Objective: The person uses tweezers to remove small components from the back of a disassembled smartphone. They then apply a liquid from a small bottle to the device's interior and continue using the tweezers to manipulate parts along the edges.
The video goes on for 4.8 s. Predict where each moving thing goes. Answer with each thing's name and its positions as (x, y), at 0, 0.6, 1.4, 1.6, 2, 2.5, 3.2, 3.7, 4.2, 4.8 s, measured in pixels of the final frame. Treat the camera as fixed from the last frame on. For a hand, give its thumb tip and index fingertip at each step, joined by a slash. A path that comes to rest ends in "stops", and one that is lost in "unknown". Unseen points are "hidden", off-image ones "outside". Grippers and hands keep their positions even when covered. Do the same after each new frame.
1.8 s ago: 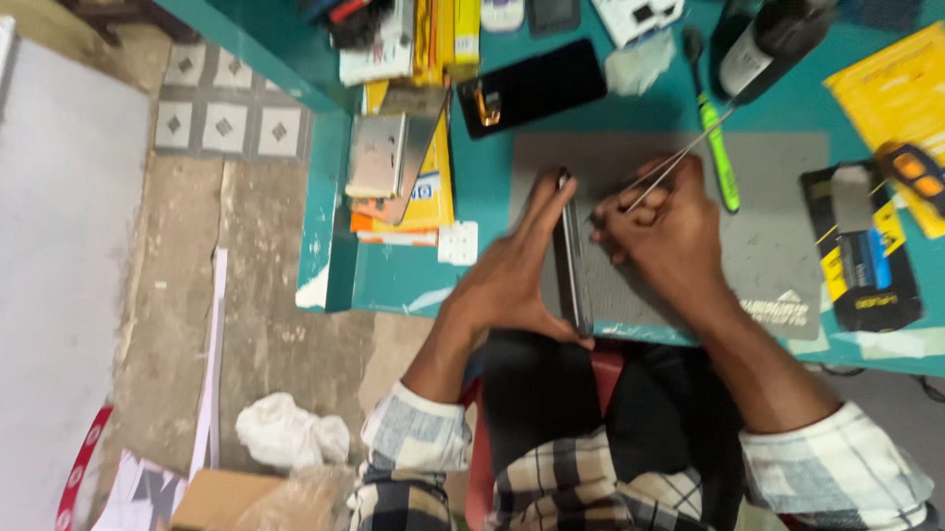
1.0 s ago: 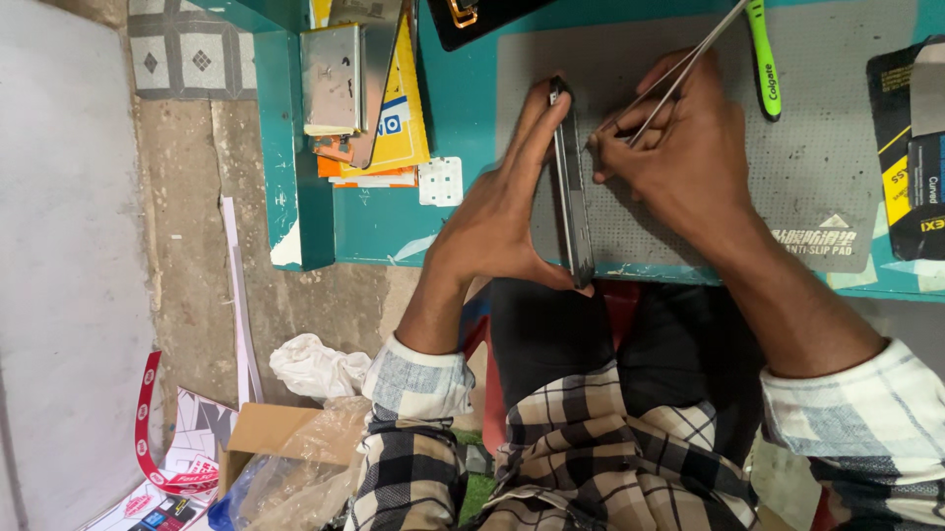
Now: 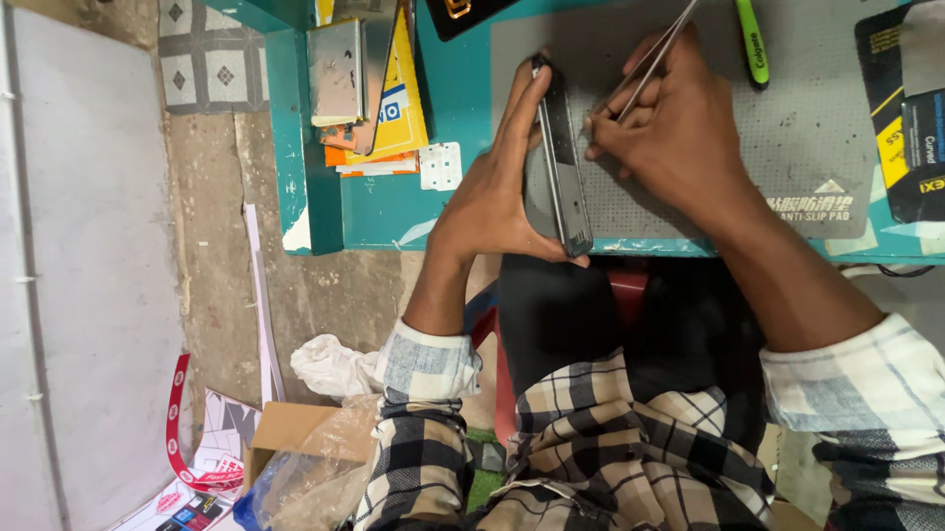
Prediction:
disassembled smartphone body: (561, 156) (563, 153) (562, 160) (555, 159) (539, 153) (515, 160) (484, 236) (496, 240) (504, 236) (552, 279)
metal tweezers: (648, 62) (650, 66) (641, 72) (668, 34) (701, 4) (594, 97) stops
green toothbrush: (752, 38) (752, 38) (752, 38) (752, 38) (752, 38) outside (691, 297) (660, 341) (587, 361) (546, 292)
left hand: (583, 265)/(537, 71) (584, 266)/(536, 70) (581, 271)/(535, 77) (577, 266)/(521, 74) (564, 269)/(480, 53) (531, 279)/(461, 56) (526, 369)/(401, 148) (546, 383)/(410, 153) (541, 380)/(427, 137) (557, 394)/(482, 204)
right hand: (597, 116)/(633, 67) (599, 113)/(628, 68) (593, 124)/(618, 74) (604, 111)/(617, 56) (639, 78)/(680, 7) (728, 32)/(758, 14) (724, 284)/(722, 240) (681, 304)/(692, 258) (646, 334)/(640, 302) (620, 256)/(617, 220)

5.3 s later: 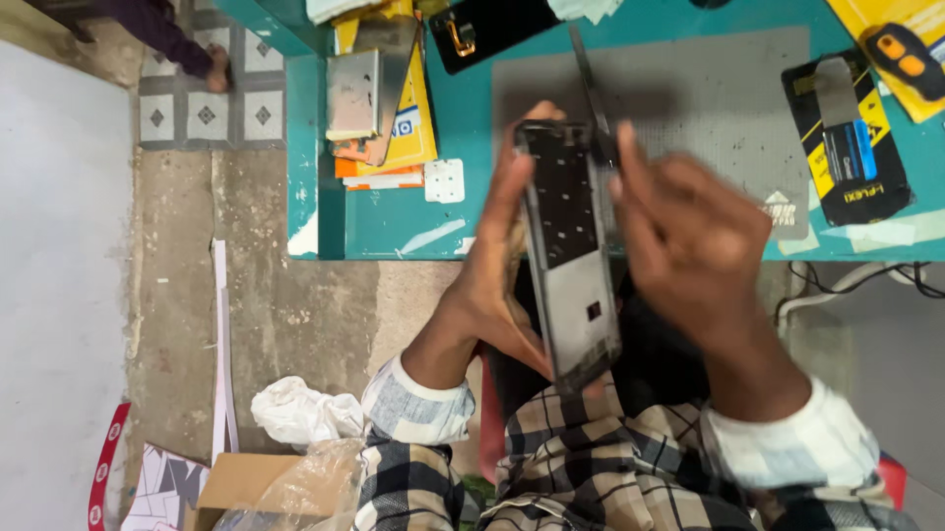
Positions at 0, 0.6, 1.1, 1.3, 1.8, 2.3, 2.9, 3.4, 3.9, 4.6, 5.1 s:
disassembled smartphone body: (569, 254) (557, 264) (566, 275) (549, 268) (557, 271) (574, 258) (570, 285) (559, 264) (568, 257) (572, 251) (546, 207)
green toothbrush: (607, 153) (627, 291) (626, 211) (603, 259) (589, 317) (609, 222) (629, 267) (691, 209) (715, 153) (710, 175) (769, 79)
left hand: (564, 386)/(522, 169) (564, 389)/(519, 170) (543, 414)/(524, 169) (547, 419)/(509, 166) (539, 422)/(528, 166) (563, 405)/(539, 155) (540, 425)/(561, 168) (516, 419)/(547, 157) (522, 407)/(563, 163) (522, 395)/(566, 155) (564, 346)/(497, 123)
right hand: (613, 188)/(617, 142) (613, 322)/(615, 279) (629, 246)/(623, 212) (628, 253)/(615, 229) (619, 285)/(622, 291) (653, 232)/(648, 234) (673, 234)/(687, 260) (712, 189)/(699, 172) (641, 281)/(636, 249) (630, 268)/(639, 249) (695, 59)/(709, 23)

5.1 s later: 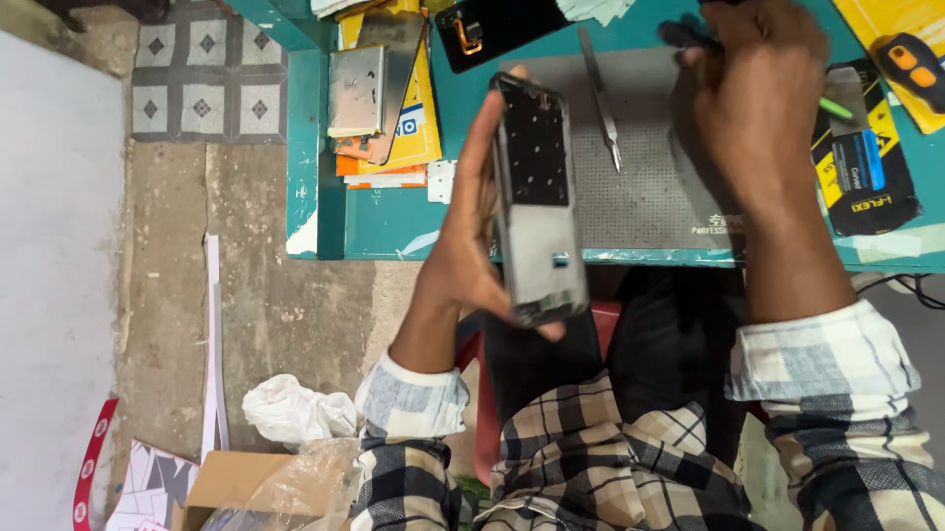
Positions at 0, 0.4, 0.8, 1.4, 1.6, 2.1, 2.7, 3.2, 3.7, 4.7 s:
disassembled smartphone body: (537, 199) (539, 182) (543, 173) (546, 171) (540, 173) (542, 171) (548, 169) stops
metal tweezers: (600, 100) (600, 100) (600, 100) (629, 70) (629, 100) (622, 112) (620, 113) (619, 115) (622, 118) (624, 133)
green toothbrush: (768, 74) (819, 63) (819, 63) (819, 63) (819, 63) hidden hidden hidden hidden hidden
left hand: (552, 342)/(490, 111) (607, 269)/(485, 175) (568, 277)/(518, 162) (573, 243)/(548, 164) (570, 241)/(535, 162) (572, 238)/(541, 160) (577, 240)/(549, 158) stops
right hand: (693, 55)/(709, 18) (589, 210)/(572, 182) (561, 190)/(543, 165) (619, 100)/(633, 92) (589, 129)/(622, 92) (576, 143)/(607, 116) (570, 146)/(608, 113) (565, 147)/(605, 113) (564, 152)/(601, 124) (571, 170)/(600, 137)

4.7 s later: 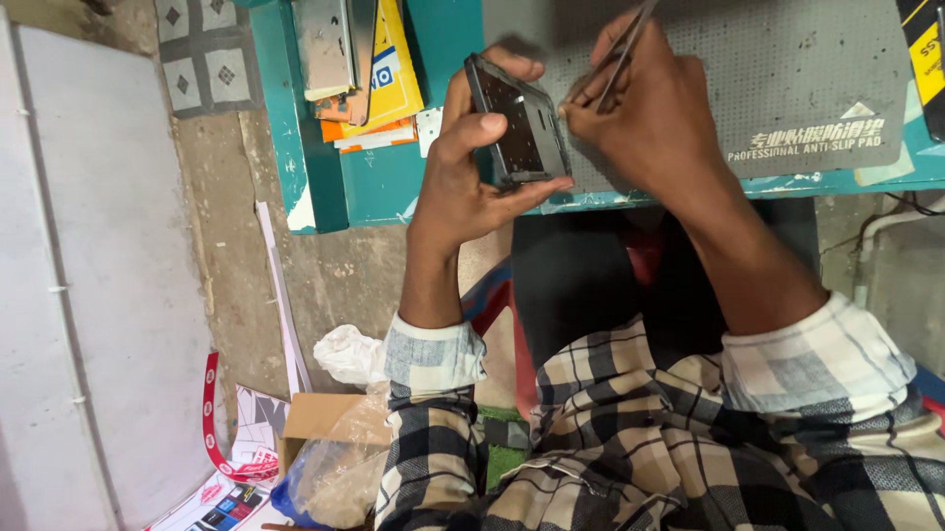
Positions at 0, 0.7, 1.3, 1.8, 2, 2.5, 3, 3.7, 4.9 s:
metal tweezers: (614, 56) (611, 60) (622, 72) (617, 74) (612, 74) (637, 79) (695, 108) (625, 76) (614, 72)
right hand: (570, 102)/(601, 56) (568, 99)/(603, 58) (574, 109)/(612, 69) (565, 105)/(606, 62) (566, 104)/(606, 64) (579, 105)/(619, 74) (626, 98)/(624, 84) (584, 102)/(602, 82) (576, 110)/(602, 91)

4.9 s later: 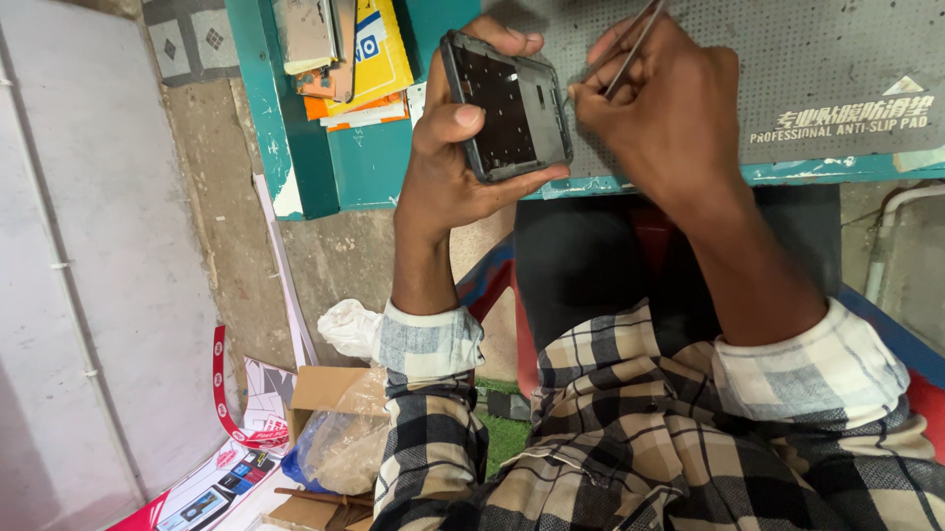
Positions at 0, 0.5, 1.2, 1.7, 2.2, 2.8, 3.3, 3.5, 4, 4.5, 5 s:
disassembled smartphone body: (506, 106) (509, 103) (511, 109) (506, 106) (508, 108) (509, 110) (508, 109) (503, 109) (476, 127) (390, 104) (431, 57)
metal tweezers: (623, 44) (621, 51) (664, 2) (640, 28) (637, 36) (630, 41) (637, 34) (646, 25) (616, 5) (566, 39) (566, 39)
left hand: (573, 181)/(484, 114) (574, 181)/(487, 114) (570, 183)/(492, 108) (567, 183)/(484, 112) (572, 184)/(491, 115) (570, 184)/(489, 115) (572, 184)/(489, 115) (564, 183)/(480, 116) (549, 195)/(446, 132) (344, 153)/(402, 9) (366, 105)/outside
right hand: (581, 87)/(609, 66) (581, 82)/(609, 63) (580, 77)/(608, 51) (575, 84)/(601, 57) (577, 82)/(604, 52) (576, 82)/(602, 56) (575, 89)/(601, 63) (575, 86)/(602, 60) (634, 92)/outside outside outside

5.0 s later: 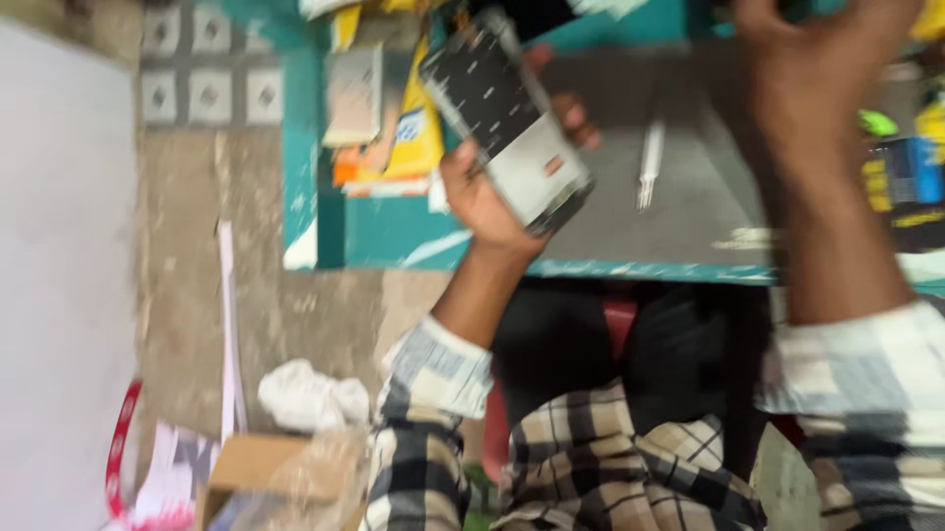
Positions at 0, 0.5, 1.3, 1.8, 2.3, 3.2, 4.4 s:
disassembled smartphone body: (506, 125) (435, 226) (449, 251) (447, 246) (447, 245) (429, 231) (445, 226)
small dark bottle: (740, 49) (698, 163) (693, 168) (687, 172) (688, 171) (679, 195) (674, 157)
left hand: (450, 149)/(527, 64) (435, 319)/(372, 135) (485, 340)/(401, 168) (497, 333)/(373, 161) (498, 327)/(434, 144) (496, 319)/(442, 137) (497, 328)/(459, 136)
right hand: (741, 13)/outside (701, 200)/(672, 157) (719, 190)/(660, 166) (716, 196)/(657, 165) (722, 201)/(655, 170) (710, 219)/(641, 197) (689, 177)/(658, 147)

